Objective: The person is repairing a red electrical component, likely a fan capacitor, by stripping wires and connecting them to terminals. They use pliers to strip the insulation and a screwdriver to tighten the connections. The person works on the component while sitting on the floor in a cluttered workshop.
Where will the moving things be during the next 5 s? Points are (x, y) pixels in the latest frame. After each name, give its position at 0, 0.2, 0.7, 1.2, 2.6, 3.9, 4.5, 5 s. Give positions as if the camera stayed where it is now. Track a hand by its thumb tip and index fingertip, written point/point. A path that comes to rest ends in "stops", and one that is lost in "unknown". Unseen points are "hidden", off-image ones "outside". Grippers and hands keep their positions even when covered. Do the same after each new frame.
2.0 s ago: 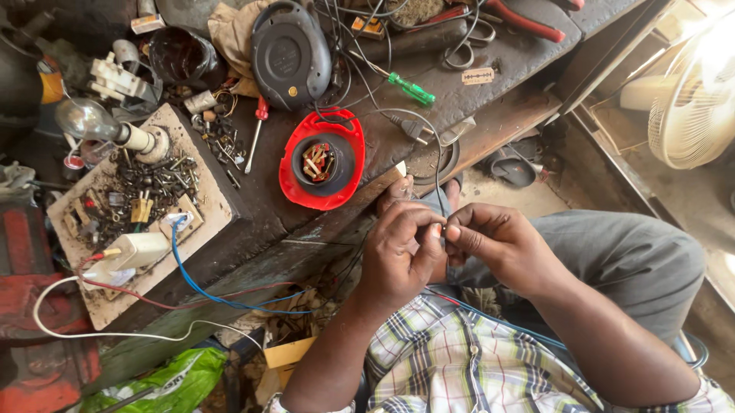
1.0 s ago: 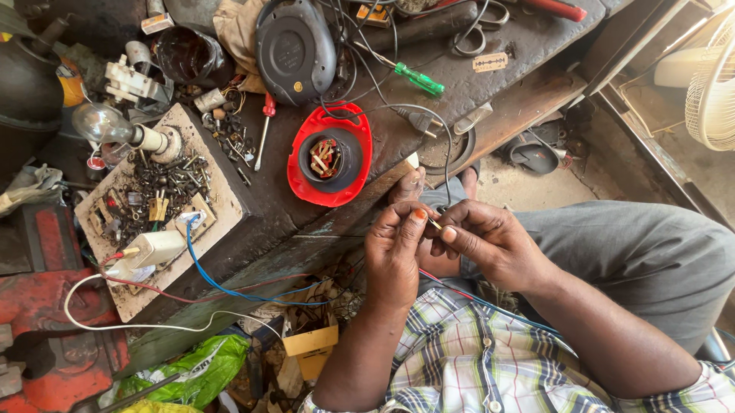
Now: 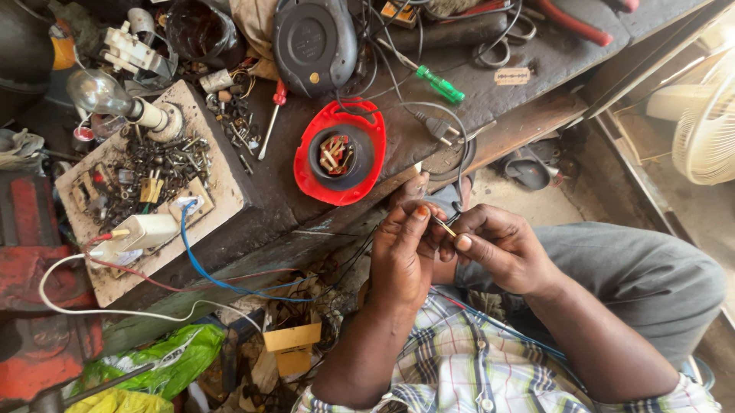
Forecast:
black power cord with yellow wire ends: (448, 224) (453, 214) (458, 218) (458, 232) (469, 232) (453, 151) (480, 115) (480, 114)
razor blade: (512, 76) (512, 76) (512, 76) (512, 76) (512, 76) (499, 88) (515, 144) (524, 132)
left hand: (419, 213)/(425, 187) (426, 209)/(433, 194) (442, 221)/(445, 215) (458, 251)/(454, 236) (463, 236)/(468, 234) (447, 159)/(452, 150) (472, 109)/(476, 102) (467, 113)/(473, 107)
right hand: (466, 242)/(456, 240) (471, 224)/(454, 225) (489, 230)/(473, 224) (476, 242)/(469, 238) (495, 216)/(493, 217) (511, 121)/(509, 81) (496, 130)/(499, 122) (501, 123)/(507, 117)

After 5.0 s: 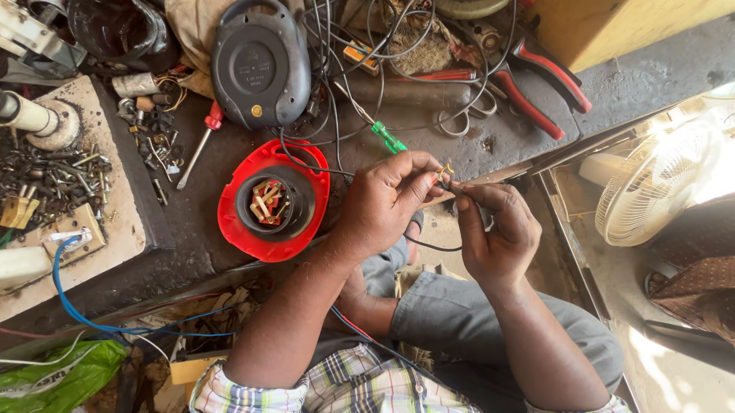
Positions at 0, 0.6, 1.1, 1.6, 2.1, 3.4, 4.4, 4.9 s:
black power cord with yellow wire ends: (443, 181) (449, 189) (450, 190) (450, 196) (448, 196) (439, 228) (415, 289) (407, 291)
razor blade: (485, 216) (481, 218) (479, 216) (477, 218) (474, 218) (432, 149) stops
left hand: (430, 178)/(437, 172) (436, 181)/(442, 173) (436, 184)/(443, 178) (436, 187)/(441, 178) (436, 187)/(441, 178) (424, 202)/(426, 172) (407, 273)/(404, 252) (392, 301)/(390, 296)
right hand: (463, 195)/(469, 191) (458, 195)/(463, 189) (456, 194)/(463, 189) (455, 199)/(459, 190) (454, 202)/(456, 191) (467, 198)/(485, 160) (437, 302)/(433, 293) (425, 304)/(423, 291)

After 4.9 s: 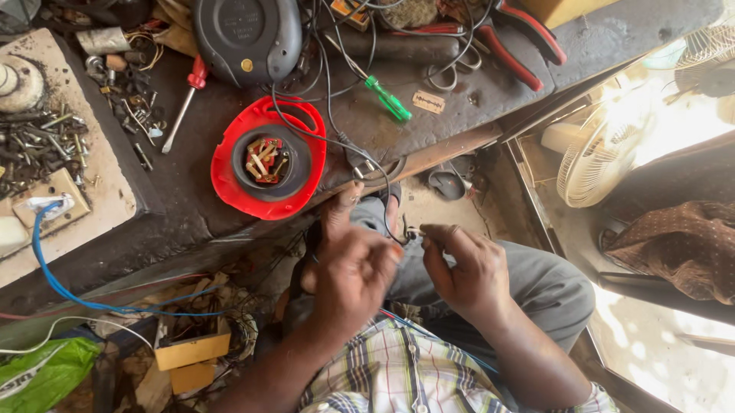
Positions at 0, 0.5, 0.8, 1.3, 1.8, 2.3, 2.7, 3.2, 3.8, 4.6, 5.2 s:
black power cord with yellow wire ends: (408, 235) (385, 237) (381, 243) (376, 241) (383, 243) (400, 236) (427, 237) (450, 259) (442, 260) (445, 258) (437, 269)
large metal scissors: (451, 55) (451, 55) (450, 66) (468, 35) (562, 15) (717, 38) (509, 291) (477, 260) (471, 268) (509, 249) (486, 226)
left hand: (395, 244)/(392, 240) (387, 252)/(390, 252) (395, 262)/(394, 257) (398, 265)/(396, 261) (401, 265)/(397, 259) (413, 255)/(411, 248) (434, 259)/(434, 247) (454, 282)/(459, 268) (451, 288)/(462, 278) (443, 279)/(456, 261) (440, 280)/(435, 267)
right hand: (425, 248)/(423, 235) (469, 151)/(462, 134) (441, 75)/(446, 67) (452, 54)/(466, 36) (559, 8)/(578, 9) (599, 184)/(627, 156) (479, 316)/(518, 279) (457, 305)/(498, 272) (466, 287)/(499, 292) (446, 281)/(464, 268) (447, 280)/(454, 269)

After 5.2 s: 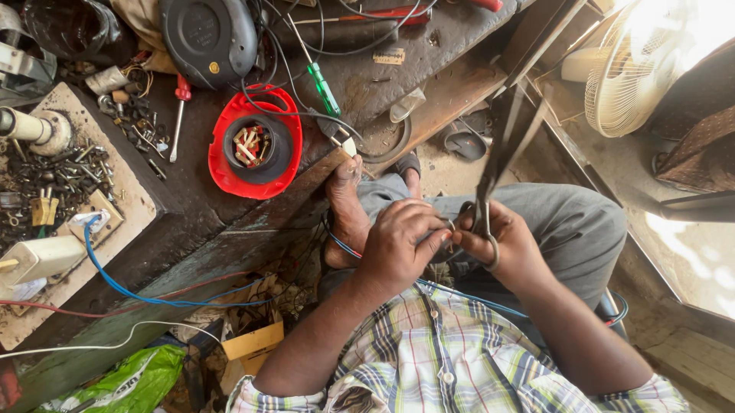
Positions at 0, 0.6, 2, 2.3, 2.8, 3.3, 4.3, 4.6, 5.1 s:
black power cord with yellow wire ends: (446, 226) (451, 231) (348, 230) (355, 224) (349, 223) (331, 213) (388, 237) stops
large metal scissors: (491, 174) (466, 176) outside hidden hidden hidden (207, 57) stops
black plastic ring: (252, 145) (252, 145) (252, 145) (252, 145) (252, 145) (252, 145) (252, 145) (252, 145) (259, 160)
left hand: (448, 235)/(441, 223) (447, 246)/(447, 220) (345, 241)/(346, 237) (355, 235)/(358, 231) (358, 241)/(357, 234) (342, 238)/(343, 230) (379, 255)/(378, 239) (315, 213)/(252, 179) (289, 176)/(209, 139)
right hand: (459, 236)/(466, 224) (475, 236)/(472, 221) (629, 37)/(642, 19) unknown

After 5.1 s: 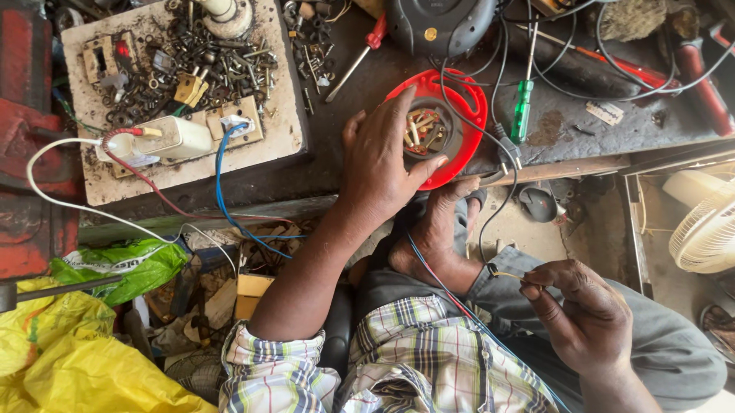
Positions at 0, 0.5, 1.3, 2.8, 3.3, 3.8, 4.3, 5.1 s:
black power cord with yellow wire ends: (494, 270) (495, 271) (499, 274) (521, 289) (522, 310) (519, 322) (514, 281) (512, 289)
black plastic ring: (424, 131) (370, 77) (358, 70) stops
left hand: (442, 162)/(408, 87) (399, 115)/(346, 40) (442, 198)/(435, 161) (518, 293)/(524, 280) (514, 310)/(528, 300) (515, 332)/(520, 319) (509, 282)/(510, 280) (515, 297)/(518, 286)
right hand: (529, 292)/(533, 279) (533, 293)/(537, 282) (543, 300)/(544, 287) (528, 310)/(535, 293) (530, 329)/(540, 324) (548, 341)/(551, 338) (537, 319)/(586, 298) (530, 304)/(538, 297)

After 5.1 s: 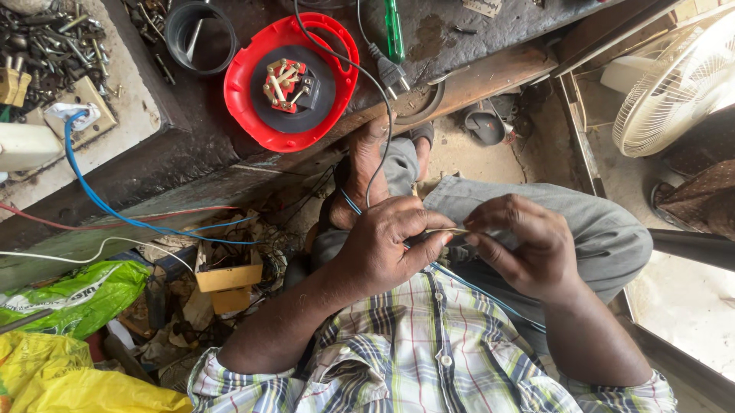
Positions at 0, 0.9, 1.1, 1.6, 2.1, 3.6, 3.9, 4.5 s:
black power cord with yellow wire ends: (446, 231) (462, 223) (459, 223) (457, 229) (457, 224) (452, 220) (457, 222) (455, 239)
left hand: (447, 238)/(448, 226) (461, 230)/(461, 225) (456, 231)/(457, 228) (458, 237)/(457, 229) (460, 227)/(459, 221) (453, 223)/(454, 222) (460, 226)/(457, 224) (457, 239)/(454, 234)
right hand: (470, 239)/(475, 229) (493, 229)/(488, 214) (489, 246)/(498, 203) (479, 243)/(471, 226) (469, 231)/(472, 219) (486, 226)/(479, 208) (470, 234)/(475, 219) (477, 246)/(478, 237)

